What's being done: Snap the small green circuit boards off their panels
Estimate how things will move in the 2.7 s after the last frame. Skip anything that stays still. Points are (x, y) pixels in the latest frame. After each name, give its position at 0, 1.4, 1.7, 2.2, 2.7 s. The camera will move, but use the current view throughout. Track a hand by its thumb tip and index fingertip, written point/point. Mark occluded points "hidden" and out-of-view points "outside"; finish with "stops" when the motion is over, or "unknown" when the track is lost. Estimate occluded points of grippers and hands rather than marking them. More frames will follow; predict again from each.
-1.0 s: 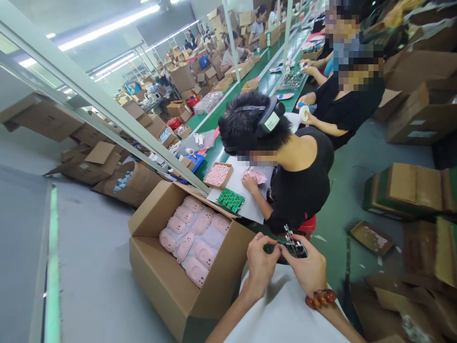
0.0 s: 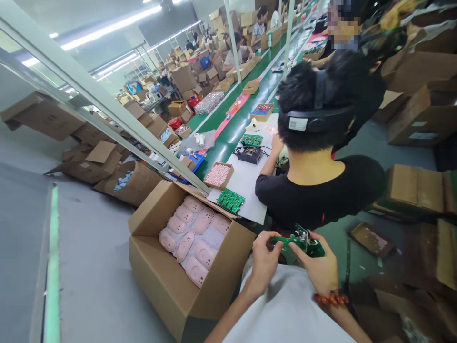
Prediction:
bunch of small green circuit boards: (305, 244) (305, 244) (304, 250) (287, 248) (280, 231)
left hand: (280, 244)/(283, 238) (280, 240)/(279, 240) (270, 237)/(268, 238) (276, 251)/(278, 249) unknown
right hand: (292, 241)/(302, 236) (288, 240)/(295, 237) (291, 244)/(293, 240) (281, 242)/(281, 238) (265, 227)/(268, 222)

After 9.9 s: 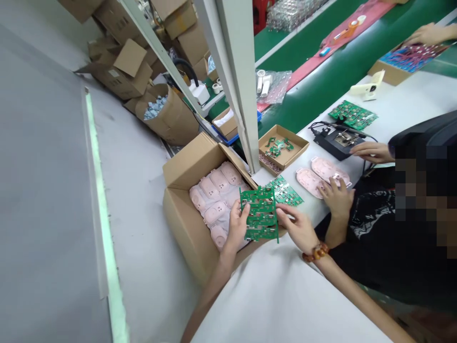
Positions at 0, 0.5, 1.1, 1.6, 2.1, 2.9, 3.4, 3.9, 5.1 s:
green circuit board panel: (259, 213) (254, 231) (261, 237) (261, 243) (248, 234) (253, 241) (244, 229) (247, 235) (237, 229)
left hand: (250, 203)/(249, 200) (249, 219)/(248, 216) (258, 225)/(257, 224) (257, 232)/(254, 229) (238, 224)/(237, 218) (243, 228)/(243, 224) (232, 218)/(231, 211) (237, 222)/(236, 216) (225, 222)/(224, 215)
right hand: (278, 210)/(275, 208) (269, 215)/(278, 227) (281, 221)/(291, 232) (281, 225)/(286, 238) (266, 231)/(270, 238) (265, 234)/(280, 251) (262, 239)/(268, 249) (258, 241)/(275, 254) (256, 251)/(271, 262)

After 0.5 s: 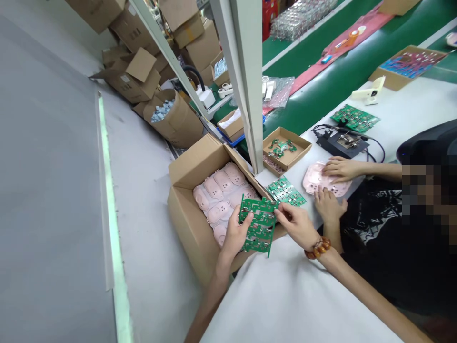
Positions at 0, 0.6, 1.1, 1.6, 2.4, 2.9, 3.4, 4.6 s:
green circuit board panel: (258, 226) (265, 232) (264, 238) (252, 229) (256, 235) (248, 223) (251, 229) (241, 224)
left hand: (254, 213)/(252, 211) (262, 218)/(261, 218) (261, 225)/(258, 223) (243, 217)/(241, 212) (248, 221)/(248, 218) (237, 212)/(236, 206) (242, 215)/(241, 211) (230, 215)/(229, 210)
right hand: (273, 209)/(281, 221) (284, 215)/(294, 226) (285, 218)/(290, 231) (270, 224)/(273, 231) (269, 226)/(284, 243) (266, 230)/(272, 242) (262, 233)/(278, 246) (259, 244)/(275, 254)

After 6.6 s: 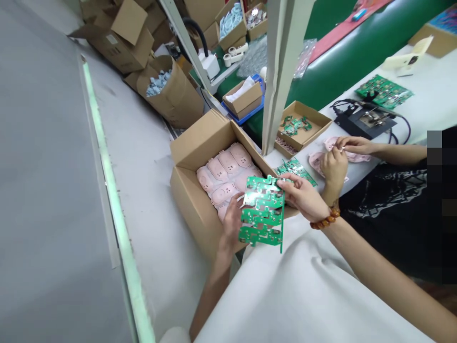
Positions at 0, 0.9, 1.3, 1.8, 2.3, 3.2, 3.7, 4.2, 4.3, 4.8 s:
green circuit board panel: (262, 212) (266, 229) (266, 230) (264, 232) stops
left hand: (237, 194)/(247, 193) (260, 207)/(256, 210) (258, 207)/(254, 213) (257, 211)/(255, 216) (254, 211)/(253, 218) (252, 214)/(252, 220) (257, 216)/(257, 220) (250, 216)/(251, 216) stops
right hand: (276, 182)/(279, 181) (274, 199)/(286, 210) (275, 216)/(289, 227) (274, 219)/(287, 230) (272, 218)/(282, 228) (275, 231)/(287, 240) (274, 232)/(286, 239) (273, 233)/(284, 242) (273, 233)/(284, 242) (271, 238)/(281, 246)

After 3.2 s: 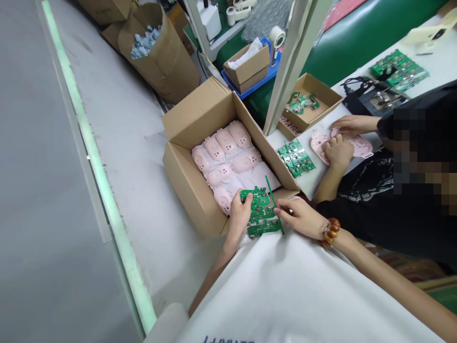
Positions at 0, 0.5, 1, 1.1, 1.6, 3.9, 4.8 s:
green circuit board panel: (261, 212) (262, 211) (259, 210) (262, 212) (260, 212) (251, 204) (268, 207)
left hand: (251, 193)/(250, 199) (255, 195)/(255, 198) (248, 194)/(249, 195) (250, 195)/(251, 195) (246, 195)/(248, 196) (243, 193)/(244, 195) (258, 191)/(262, 188)
right hand: (274, 209)/(285, 217) (272, 209)/(285, 216) (272, 210)/(283, 219) (272, 211)/(283, 219) (270, 215)/(279, 223) (314, 138)/(307, 148) (287, 179)/(284, 180)

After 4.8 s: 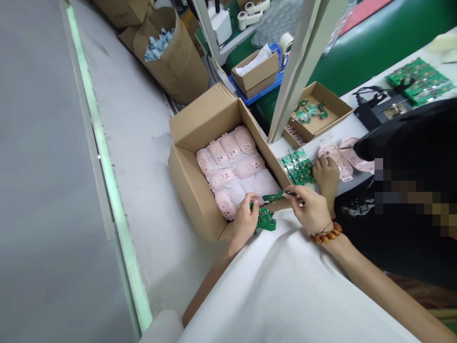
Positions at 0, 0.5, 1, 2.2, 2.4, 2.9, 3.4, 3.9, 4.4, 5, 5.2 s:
green circuit board panel: (265, 219) (254, 220) (272, 227) (281, 230) (278, 229) (282, 227) (279, 221) (279, 218) (267, 197) (261, 212) (264, 228)
narrow green circuit board piece: (278, 197) (296, 186) (274, 201) (283, 199) (284, 197) (286, 199) (316, 191) (290, 185) hidden hidden hidden
narrow green circuit board piece: hidden hidden hidden hidden hidden hidden hidden hidden hidden (277, 188) (268, 199)
left hand: (257, 202)/(261, 199) (253, 202)/(251, 197) (269, 204)/(267, 201) (273, 202)/(268, 192) (272, 201)/(270, 201) (274, 200)/(270, 201) (267, 196)/(267, 197) (275, 190)/(274, 188) (254, 171)/(259, 177) (251, 188)/(254, 184) (256, 204)/(260, 194)
right hand: (287, 193)/(283, 193) (304, 186)/(304, 184) (274, 203)/(273, 203) (289, 201)/(292, 201) (290, 196)/(297, 194) (281, 199)/(291, 196) (305, 190)/(312, 181) (282, 182)/(285, 183) (315, 117)/(322, 115) (283, 186)/(281, 185) (273, 203)/(268, 197)

